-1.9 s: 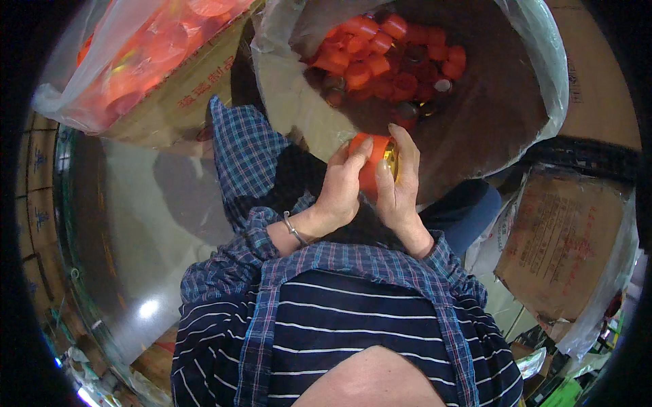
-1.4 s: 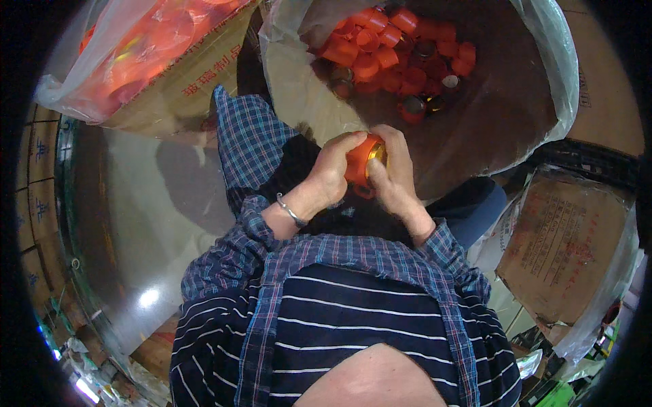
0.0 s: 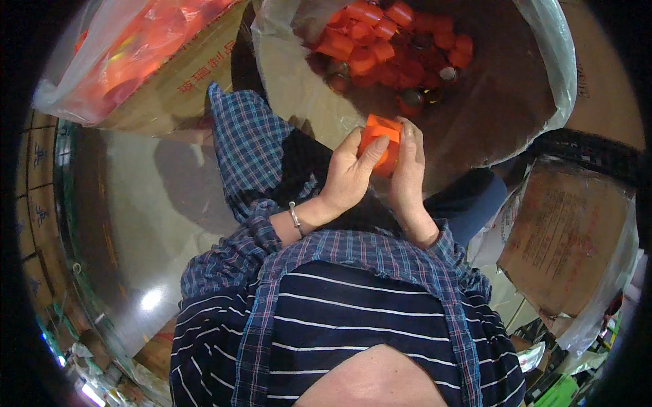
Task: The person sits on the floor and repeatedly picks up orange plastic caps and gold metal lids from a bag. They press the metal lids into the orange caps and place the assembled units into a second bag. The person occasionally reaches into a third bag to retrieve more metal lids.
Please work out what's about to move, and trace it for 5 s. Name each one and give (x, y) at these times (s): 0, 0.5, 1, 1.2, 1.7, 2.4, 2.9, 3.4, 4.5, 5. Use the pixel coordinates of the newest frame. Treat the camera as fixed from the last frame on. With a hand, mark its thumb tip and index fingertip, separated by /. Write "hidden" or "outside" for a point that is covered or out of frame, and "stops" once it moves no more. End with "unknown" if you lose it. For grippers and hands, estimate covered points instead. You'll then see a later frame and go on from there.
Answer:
orange plastic cap: (381, 142) (313, 113) hidden hidden hidden hidden hidden hidden hidden hidden
orange plastic cap: hidden hidden hidden hidden hidden (377, 145) (363, 158) (358, 157) (357, 144) (351, 142)
gold metal lid: hidden hidden hidden hidden hidden (405, 142) (395, 151) (426, 96) (380, 142) (379, 141)
round plastic-lined cardboard bin: (416, 81) (416, 81) (416, 81) (417, 62) (405, 61) (419, 58) (419, 58) (426, 37) (407, 18) (407, 18)
left hand: (381, 140)/(385, 135) (293, 86)/(300, 85) outside (352, 139)/(358, 132) (365, 141)/(361, 135) (360, 144)/(382, 117) (354, 143)/(365, 132) (343, 139)/(359, 122) (345, 124)/(364, 121) (345, 126)/(367, 125)
right hand: (409, 127)/(395, 120) (360, 148)/(373, 116) (351, 167)/(355, 160) (373, 127)/(375, 125) (394, 110)/(395, 104) (383, 165)/(377, 140) (410, 138)/(397, 133) (443, 105)/(438, 99) (391, 131)/(391, 111) (361, 152)/(381, 112)

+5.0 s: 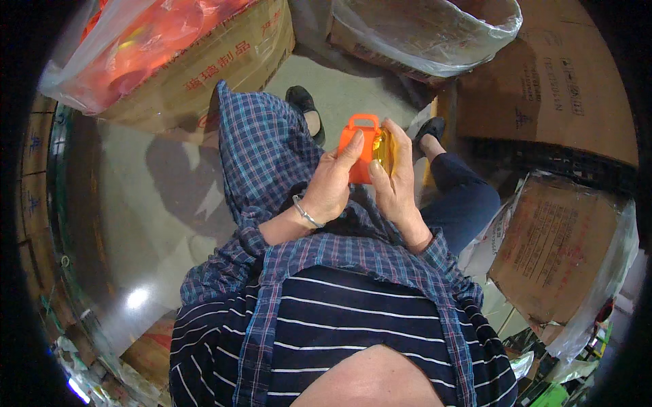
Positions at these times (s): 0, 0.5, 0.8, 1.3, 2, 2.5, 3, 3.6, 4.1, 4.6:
orange plastic cap: (358, 152) (364, 146) (362, 152) (375, 147) (364, 172) (381, 164) (373, 159) (358, 133) (284, 23) hidden
gold metal lid: (384, 152) (388, 138) (388, 148) (384, 163) (380, 180) (390, 179) (392, 160) (381, 131) (323, 43) hidden
left hand: (353, 135)/(373, 135) (374, 148)/(382, 148) (362, 137)/(377, 142) (393, 164)/(380, 152) (376, 156)/(382, 154) (397, 194)/(384, 153) (377, 147)/(386, 146) (355, 109)/(368, 115) (245, 5)/outside unknown
right hand: (367, 162)/(387, 124) (386, 144)/(382, 124) (379, 151)/(387, 126) (403, 140)/(379, 136) (388, 154)/(374, 151) (407, 144)/(387, 149) (399, 151)/(392, 137) (369, 140)/(384, 106) (399, 147)/(437, 92) (604, 294)/(604, 299)

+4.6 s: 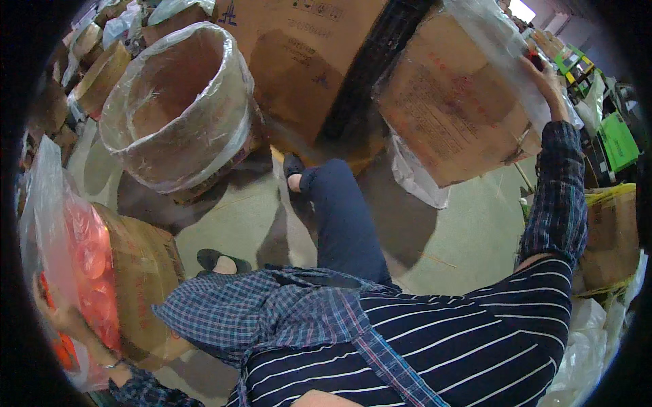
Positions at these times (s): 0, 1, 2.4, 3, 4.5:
rectangular plastic-lined cardboard box: (469, 97) (469, 97) (393, 174) (404, 158) (404, 158)
red and black plaid cloth: (536, 62) (513, 59) (381, 262) (333, 241) (174, 152)
right hand: (520, 57)/(528, 58) (516, 65)/(518, 55) (386, 252)/(385, 259) (374, 189)/(361, 201) (371, 212)/(372, 209)

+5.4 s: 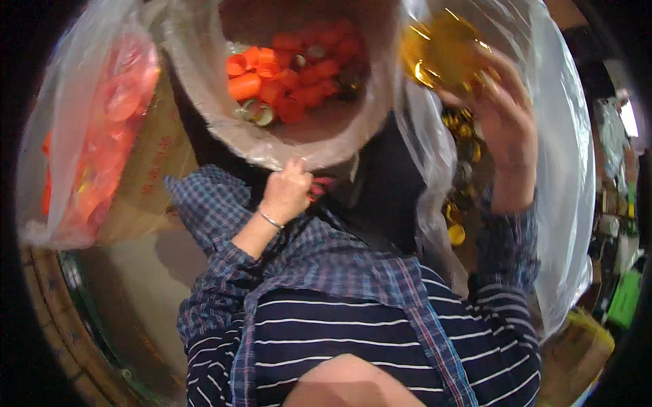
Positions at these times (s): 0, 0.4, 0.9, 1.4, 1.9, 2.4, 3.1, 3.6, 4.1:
round plastic-lined cardboard bin: (285, 71) (296, 68) (292, 68) (292, 69) (297, 73) (299, 67) (287, 77) (289, 77) (293, 80)
red and black plaid cloth: (319, 188) (317, 205) (312, 212) (313, 208) (311, 206) (308, 211) (316, 212) (322, 204) (318, 204)
left hand: (309, 188)/(304, 185) (304, 206)/(303, 199) (300, 213)/(301, 203) (308, 209)/(302, 202) (309, 205)/(302, 198) (306, 210)/(299, 201) (306, 214)/(305, 205) (316, 205)/(309, 200) (317, 202)/(307, 197)
right hand: (493, 86)/(476, 57) (462, 148)/(467, 141) (433, 139)/(438, 131) (438, 190)/(442, 184) (503, 98)/(491, 64) (437, 158)/(439, 165) (436, 180)/(435, 184) (449, 194)/(436, 191) (445, 189)/(435, 184)

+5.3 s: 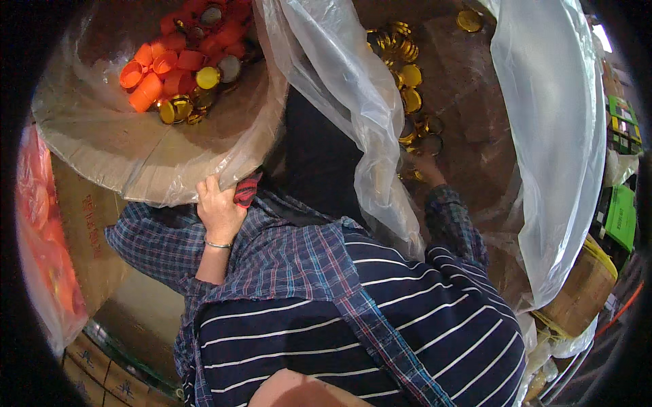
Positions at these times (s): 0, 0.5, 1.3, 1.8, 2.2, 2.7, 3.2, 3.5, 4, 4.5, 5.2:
round plastic-lined cardboard bin: (168, 92) (165, 90) (158, 94) (156, 96) (165, 92) (166, 91) (158, 98) (162, 98) (154, 81) (124, 34) outside
rectangular plastic-lined cardboard box: (443, 127) (443, 127) (443, 127) (443, 127) (443, 127) (443, 127) (443, 127) (443, 127) (443, 127) (457, 107) (524, 125)
red and black plaid cloth: (247, 190) (244, 191) (251, 188) (245, 189) (245, 190) (244, 191) (252, 187) (256, 184) (256, 181) (210, 150) (428, 194)
left hand: (243, 188)/(233, 185) (243, 188)/(234, 183) (247, 187)/(238, 179) (241, 188)/(233, 184) (243, 188)/(233, 185) (243, 189)/(235, 181) (248, 187)/(238, 183) (251, 185)/(242, 184) (248, 186)/(241, 183) (208, 154)/(198, 146) (420, 165)/(427, 167)
right hand: (398, 151)/(414, 145) (376, 166)/(390, 153) (393, 169)/(399, 160) (505, 84)/(477, 35) (420, 150)/(434, 138) (398, 163)/(411, 152) (388, 167)/(392, 155) (399, 164)/(399, 151) (430, 80)/(444, 16) (391, 243)/(411, 216) (492, 231)/(500, 226)

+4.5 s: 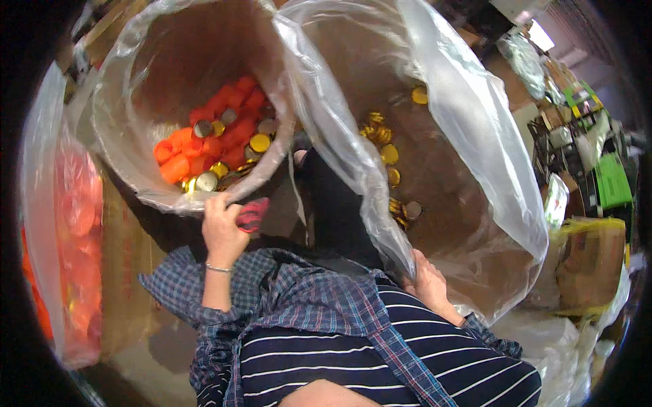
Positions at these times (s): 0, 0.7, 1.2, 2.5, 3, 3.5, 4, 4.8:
round plastic-lined cardboard bin: (194, 107) (218, 73) stops
rectangular plastic-lined cardboard box: (423, 158) (432, 137) (464, 150) (543, 123) (490, 106) stops
red and black plaid cloth: (252, 215) (418, 218) (529, 166) (602, 241) (495, 102) (415, 158) (527, 93) hidden
left hand: (250, 217)/(241, 211) (407, 200)/(412, 198) (515, 149)/(526, 141) (587, 221)/(598, 217) (483, 87)/(492, 84) (425, 151)/(416, 142) (301, 128)/(303, 123) (187, 129)/(173, 91)
right hand: (403, 277)/(414, 251) (474, 227)/(478, 221) (444, 268)/(423, 270) (459, 185)/(447, 171) (478, 158)/(476, 157) (423, 175)/(440, 144) (544, 108)/(547, 104) (565, 98)/(577, 100)

